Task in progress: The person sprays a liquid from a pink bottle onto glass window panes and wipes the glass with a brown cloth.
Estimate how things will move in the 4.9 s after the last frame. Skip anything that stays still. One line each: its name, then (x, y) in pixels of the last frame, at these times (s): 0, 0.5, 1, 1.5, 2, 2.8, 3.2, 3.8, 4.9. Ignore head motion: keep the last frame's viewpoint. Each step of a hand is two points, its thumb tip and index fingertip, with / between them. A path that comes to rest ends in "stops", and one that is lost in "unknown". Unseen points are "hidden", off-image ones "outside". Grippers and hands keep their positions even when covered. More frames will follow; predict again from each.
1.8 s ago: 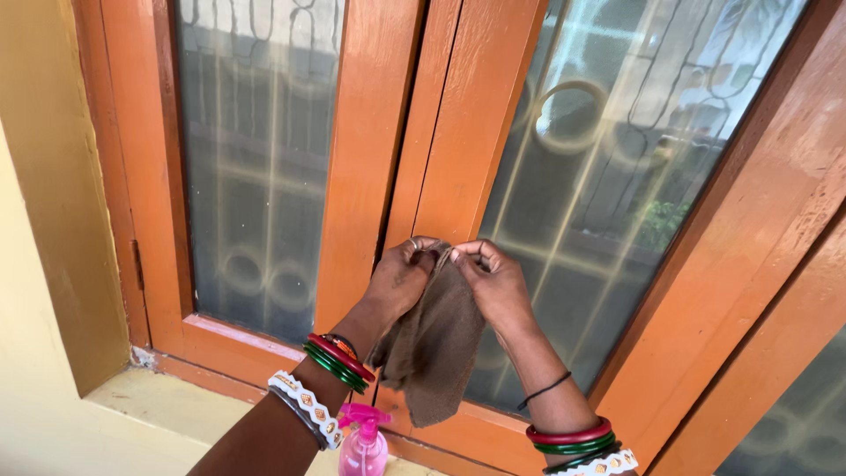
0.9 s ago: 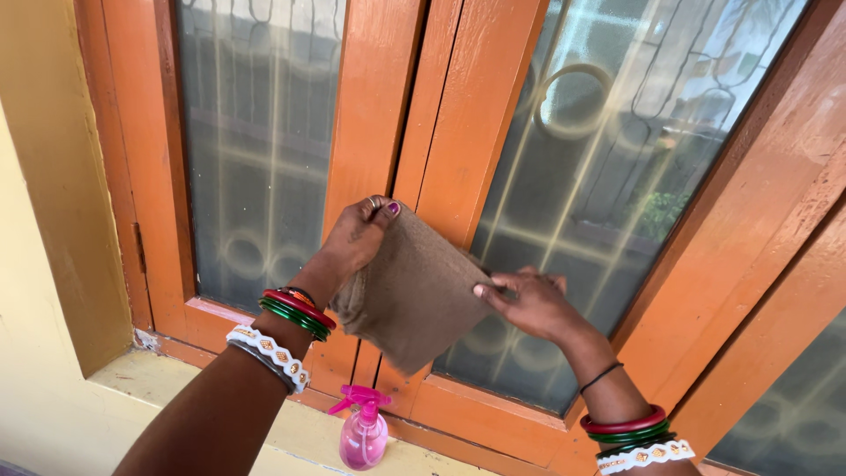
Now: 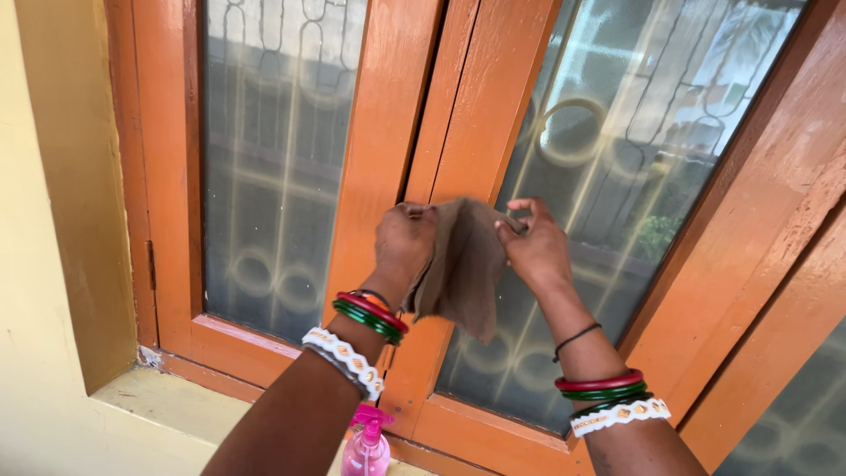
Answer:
brown cloth: (463, 264) (468, 293) (436, 295) (451, 296) (446, 280) (426, 298) (452, 315) (402, 385) (382, 466)
left hand: (433, 209)/(426, 213) (490, 223)/(468, 214) (455, 234)/(458, 230) (437, 257)/(435, 266) (430, 247)/(402, 232) (420, 253)/(397, 220) (445, 300)/(440, 290) (393, 371)/(396, 355) outside/(348, 449)
right hand: (498, 225)/(515, 207) (508, 198)/(495, 196) (464, 246)/(468, 235) (509, 232)/(512, 227) (475, 268)/(468, 236) (444, 283)/(458, 267) (455, 278)/(452, 267) (404, 381)/(401, 370) (390, 457)/(383, 440)

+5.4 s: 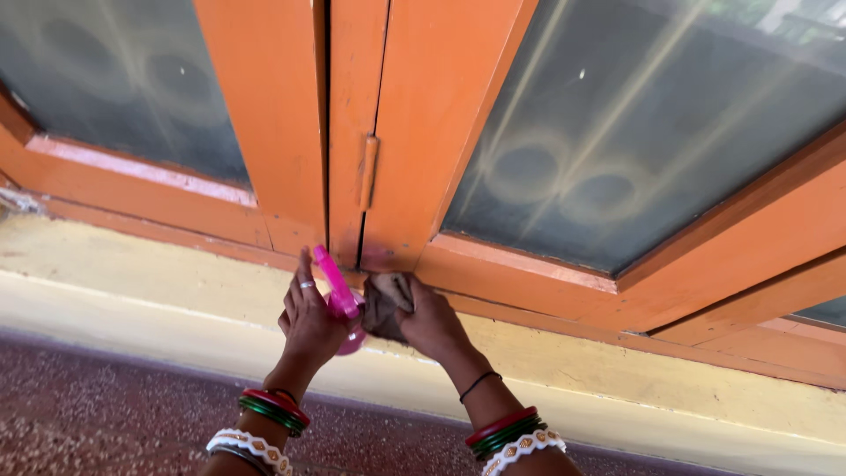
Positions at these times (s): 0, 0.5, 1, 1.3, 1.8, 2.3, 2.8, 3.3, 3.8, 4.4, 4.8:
brown cloth: (386, 307) (368, 257) outside outside hidden hidden hidden hidden hidden hidden hidden
pink spray bottle: (344, 311) (319, 294) outside hidden hidden hidden hidden hidden hidden hidden hidden
left hand: (360, 314)/(300, 252) (334, 287)/(292, 221) outside outside unknown
right hand: (398, 308)/(400, 274) (379, 248)/(375, 223) outside unknown

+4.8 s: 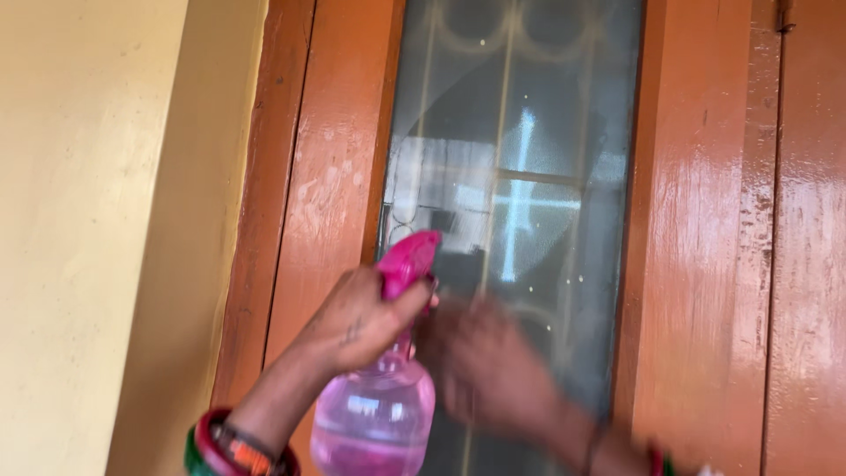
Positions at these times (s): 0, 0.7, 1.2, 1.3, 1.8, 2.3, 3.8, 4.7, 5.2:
brown cloth: (443, 337) (538, 353) (565, 141) (566, 123) (529, 34) (431, 79) (429, 88) outside outside
pink spray bottle: (381, 377) (454, 366) (459, 284) (452, 261) (385, 144) (339, 148) (353, 74) (383, 67) (379, 82)
left hand: (433, 283)/(418, 311) (511, 279)/(484, 306) (517, 204)/(495, 233) (515, 174)/(495, 204) (431, 47)/(433, 85) (388, 37)/(399, 84) outside/(402, 10) outside outside/(423, 12)
right hand: (454, 375)/(431, 343) (537, 375)/(545, 316) (560, 164)/(574, 103) (555, 141)/(573, 82) (526, 58)/(520, 1) (438, 102)/(430, 38) (442, 116)/(424, 73) outside outside

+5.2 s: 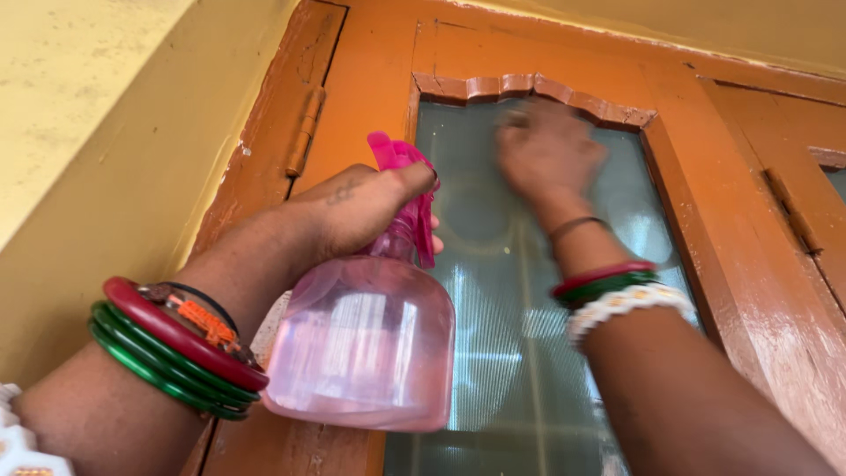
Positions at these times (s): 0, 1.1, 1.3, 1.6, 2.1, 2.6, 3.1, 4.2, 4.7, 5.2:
brown cloth: (522, 122) (570, 149) (483, 193) (474, 189) (426, 313) (562, 217) (599, 225) (515, 354) outside (531, 392)
pink spray bottle: (370, 307) (366, 344) (348, 347) (362, 341) (320, 386) outside outside outside outside outside
left hand: (433, 170)/(434, 223) (436, 201)/(431, 271) (431, 198)/(423, 266) (415, 184)/(420, 246) (358, 219)/(391, 270) (417, 301)/(412, 367) (421, 349)/(401, 395) outside outside outside
right hand: (512, 134)/(527, 115) (557, 156)/(585, 117) (489, 213)/(487, 165) (479, 213)/(468, 162) (433, 347)/(423, 270) (552, 232)/(573, 179) (592, 236)/(613, 187) (535, 379)/(506, 312) outside (528, 420)/(545, 340)

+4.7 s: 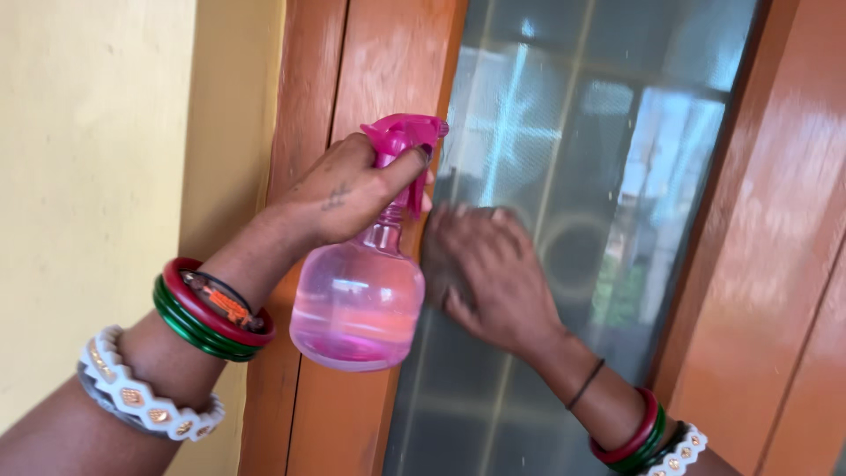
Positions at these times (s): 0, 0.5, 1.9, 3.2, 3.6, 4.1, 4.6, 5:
brown cloth: (447, 264) (518, 131) (435, 436) outside outside outside outside outside
pink spray bottle: (365, 264) (350, 414) outside outside outside outside outside outside
left hand: (426, 159)/(424, 188) (408, 288)/(410, 313) outside outside outside outside outside outside
right hand: (450, 293)/(443, 224) (514, 149)/(535, 93) (438, 462)/(446, 393) outside outside outside outside outside

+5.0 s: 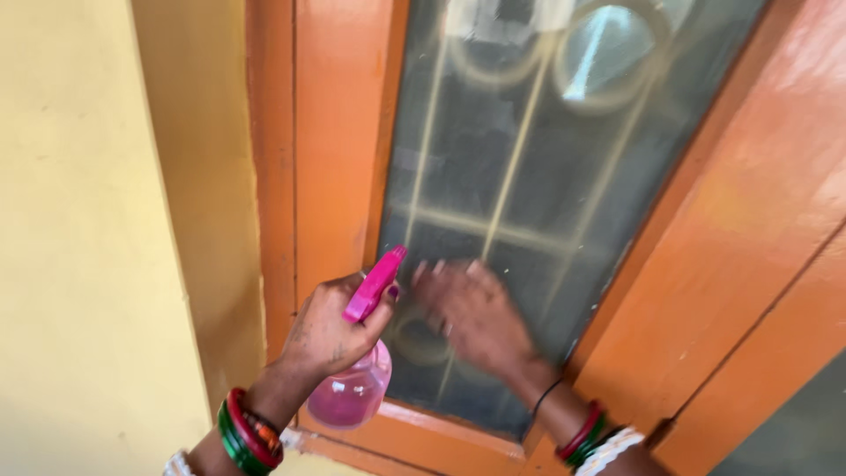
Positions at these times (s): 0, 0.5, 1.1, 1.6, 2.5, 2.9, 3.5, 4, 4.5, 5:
brown cloth: (430, 294) (496, 308) (534, 268) outside outside (519, 153) (475, 94) outside outside outside
pink spray bottle: (350, 354) (444, 328) (477, 302) (511, 252) (455, 149) (423, 130) (410, 124) (414, 37) (381, 23) outside
left hand: (391, 298)/(383, 298) (504, 253)/(489, 258) (525, 229)/(514, 232) (562, 178)/(539, 186) (518, 52)/(506, 82) (490, 16)/(482, 46) outside/(461, 40) outside outside outside
right hand: (446, 316)/(418, 278) (501, 336)/(487, 285) (524, 276)/(531, 222) outside outside (526, 188)/(503, 128) (474, 118)/(460, 59) outside (439, 27)/outside outside

